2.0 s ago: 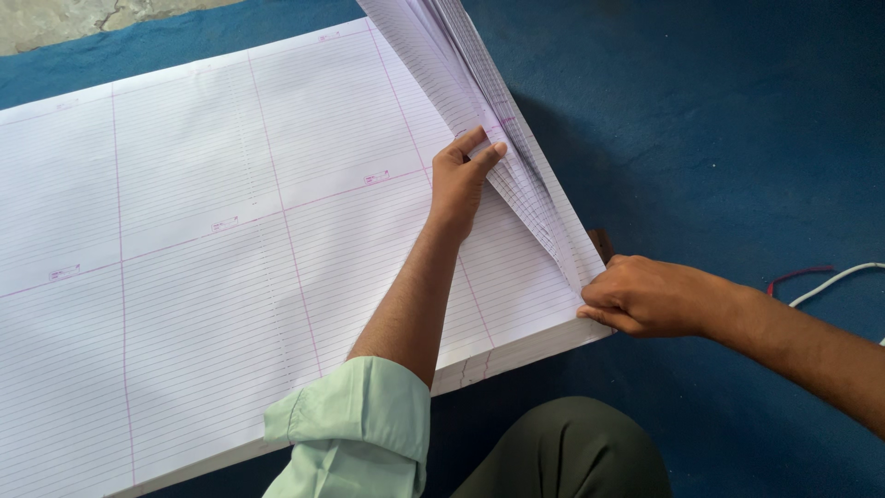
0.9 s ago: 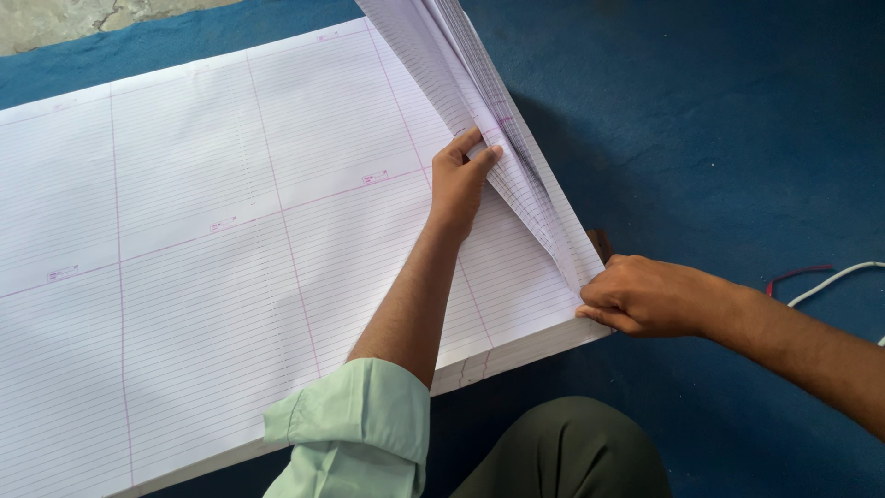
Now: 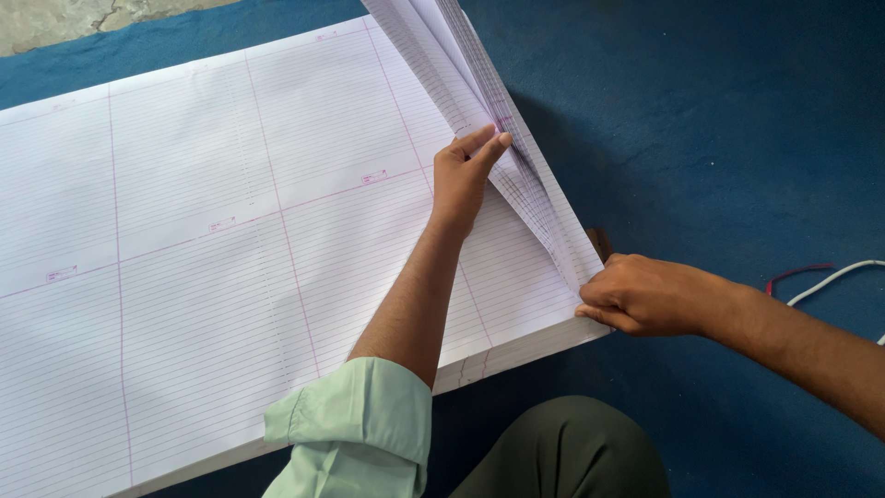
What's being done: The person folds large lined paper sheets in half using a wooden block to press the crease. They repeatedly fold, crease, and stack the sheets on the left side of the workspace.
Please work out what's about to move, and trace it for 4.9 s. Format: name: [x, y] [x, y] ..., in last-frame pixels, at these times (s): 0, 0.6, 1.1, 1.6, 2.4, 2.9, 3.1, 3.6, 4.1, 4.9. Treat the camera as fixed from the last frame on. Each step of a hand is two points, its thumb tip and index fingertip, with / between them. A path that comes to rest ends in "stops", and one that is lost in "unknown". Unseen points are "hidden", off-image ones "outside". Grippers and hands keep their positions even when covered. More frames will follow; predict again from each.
bunch of large lined paper sheets: [282, 210] [283, 210] [284, 211] [284, 211] [283, 210] [282, 209] [283, 210] [284, 210] [282, 211] [219, 238]
left hand: [505, 136]/[496, 131] [503, 139]/[497, 137] [498, 145]/[498, 155] [495, 154]/[480, 140] [501, 133]/[499, 131] [484, 139]/[491, 151] [482, 138]/[489, 150] [485, 131]/[465, 101] [483, 132]/[475, 122] [432, 137]/[429, 154]
right hand: [580, 321]/[611, 325] [581, 320]/[613, 325] [581, 320]/[613, 325] [582, 320]/[612, 323] [583, 320]/[614, 324] [584, 300]/[622, 296] [558, 205]/[575, 227] [547, 153]/[536, 166] [551, 171]/[559, 186] [425, 160]/[443, 177]

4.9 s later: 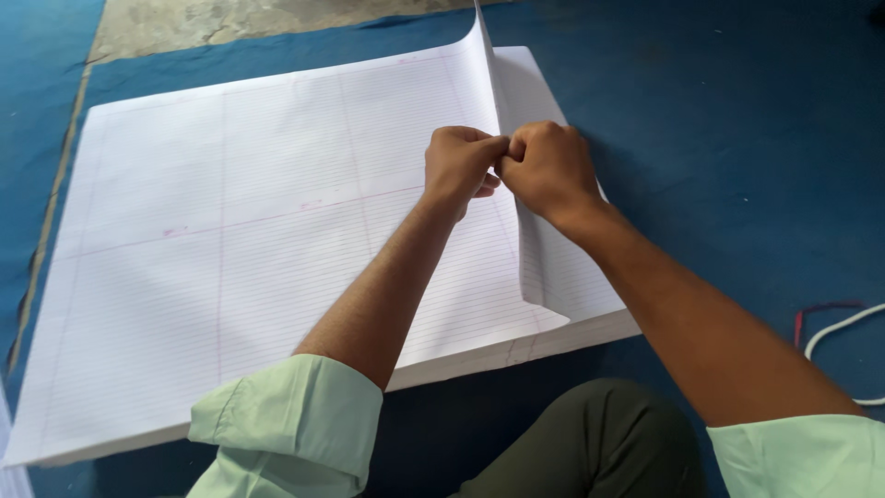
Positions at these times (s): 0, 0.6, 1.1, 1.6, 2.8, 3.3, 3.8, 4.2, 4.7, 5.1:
bunch of large lined paper sheets: [325, 208] [344, 222] [310, 216] [256, 228] [186, 259] [189, 256] [184, 256] [207, 248] [194, 251] [197, 244]
left hand: [507, 142]/[501, 157] [364, 187]/[363, 196] [249, 246]/[244, 251] [170, 261]/[159, 264] [44, 296]/[36, 301] [47, 297]/[38, 301] [38, 298]/[31, 299] [36, 288]/[27, 272] [276, 259]/[265, 233] [288, 266]/[281, 211]
right hand: [500, 160]/[514, 175] [412, 199]/[434, 174] [375, 227]/[408, 177] [334, 238]/[363, 179] [276, 244]/[299, 194] [288, 221]/[309, 179] [282, 237]/[301, 186] [294, 236]/[304, 200] [291, 239]/[303, 201] [291, 244]/[318, 194]

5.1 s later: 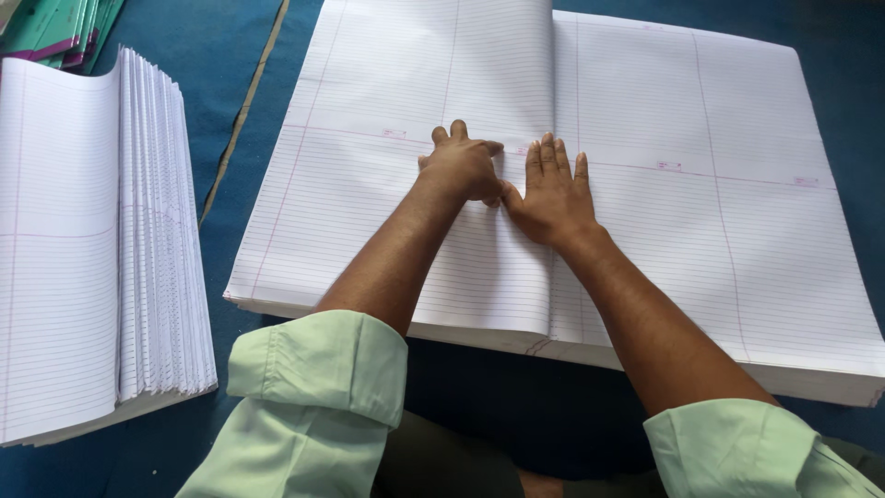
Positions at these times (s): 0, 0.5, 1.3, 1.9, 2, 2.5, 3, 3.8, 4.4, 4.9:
bunch of large lined paper sheets: [415, 155] [421, 152] [427, 156] [435, 151] [435, 150] [438, 148] [433, 149] [422, 150] stops
brown wooden block: hidden hidden hidden [849, 396] [849, 396] [855, 321] outside [605, 177] [569, 182] [567, 119]
right hand: [501, 184]/[536, 143] [510, 176]/[537, 140] [776, 205]/[789, 186] [840, 292]/[841, 286] [836, 308]/[838, 305] [832, 320]/[844, 327] [882, 235]/outside [597, 188]/[587, 158] [572, 196]/[558, 168] [569, 134]/[559, 112]

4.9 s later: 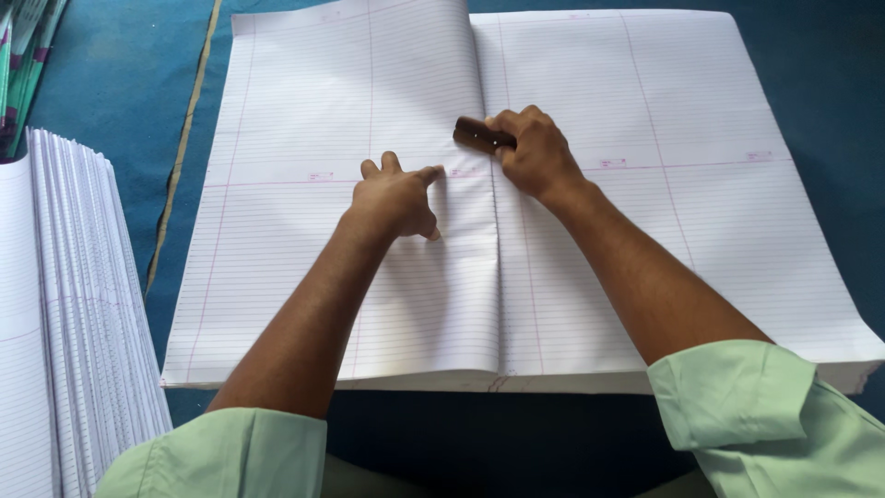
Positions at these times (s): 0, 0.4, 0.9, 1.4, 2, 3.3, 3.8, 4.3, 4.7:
brown wooden block: [489, 138] [481, 93] [476, 39] [474, 12] [471, 19] [488, 214] [505, 313] [519, 357] [533, 321]
left hand: [432, 243]/[440, 170] [433, 240]/[439, 168] [425, 239]/[437, 168] [415, 231]/[437, 169] [419, 236]/[438, 168] [437, 240]/[411, 182] [438, 238]/[410, 178] [440, 237]/[412, 173] [439, 236]/[410, 170]
right hand: [501, 149]/[487, 127] [491, 109]/[487, 82] [489, 61]/[487, 32] [488, 30]/[491, 3] [484, 40]/[484, 11] [497, 217]/[478, 190] [511, 304]/[483, 284] [530, 342]/[499, 330] [541, 307]/[508, 285]

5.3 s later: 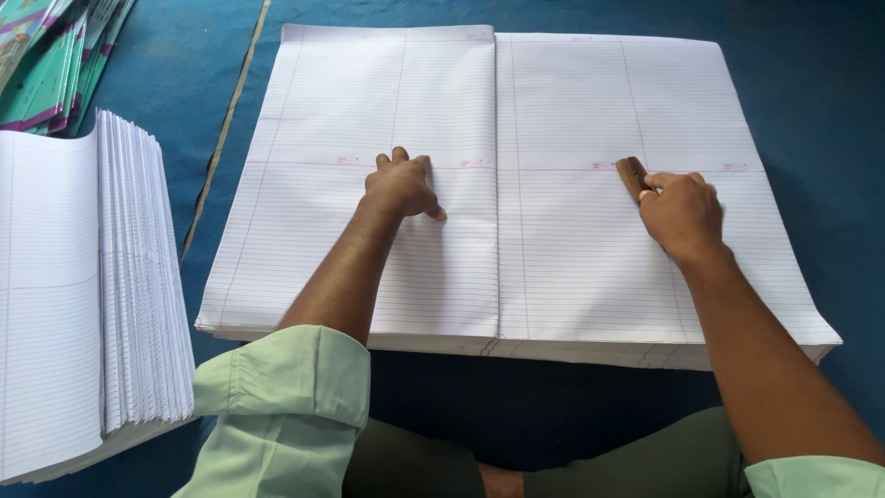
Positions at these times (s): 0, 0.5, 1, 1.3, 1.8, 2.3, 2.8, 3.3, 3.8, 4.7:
bunch of large lined paper sheets: [371, 172] [371, 174] [371, 173] [371, 172] [411, 178] [454, 179] [453, 179] [425, 183] [420, 181] [400, 181]
left hand: [444, 219]/[425, 163] [445, 219]/[424, 171] [445, 220]/[423, 174] [445, 221]/[421, 175] [347, 185]/[336, 171] [319, 185]/[316, 181] [339, 187]/[333, 188] [332, 185]/[331, 186] [335, 187]/[333, 188] [353, 191]/[337, 185]
right hand: [645, 196]/[649, 176] [548, 182]/[556, 174] [491, 163]/[499, 177] [480, 160]/[489, 178] [516, 163]/[520, 175] [570, 157]/[577, 173] [537, 140]/[550, 150] [481, 171]/[478, 155] [446, 186]/[480, 144] [419, 182]/[425, 146]

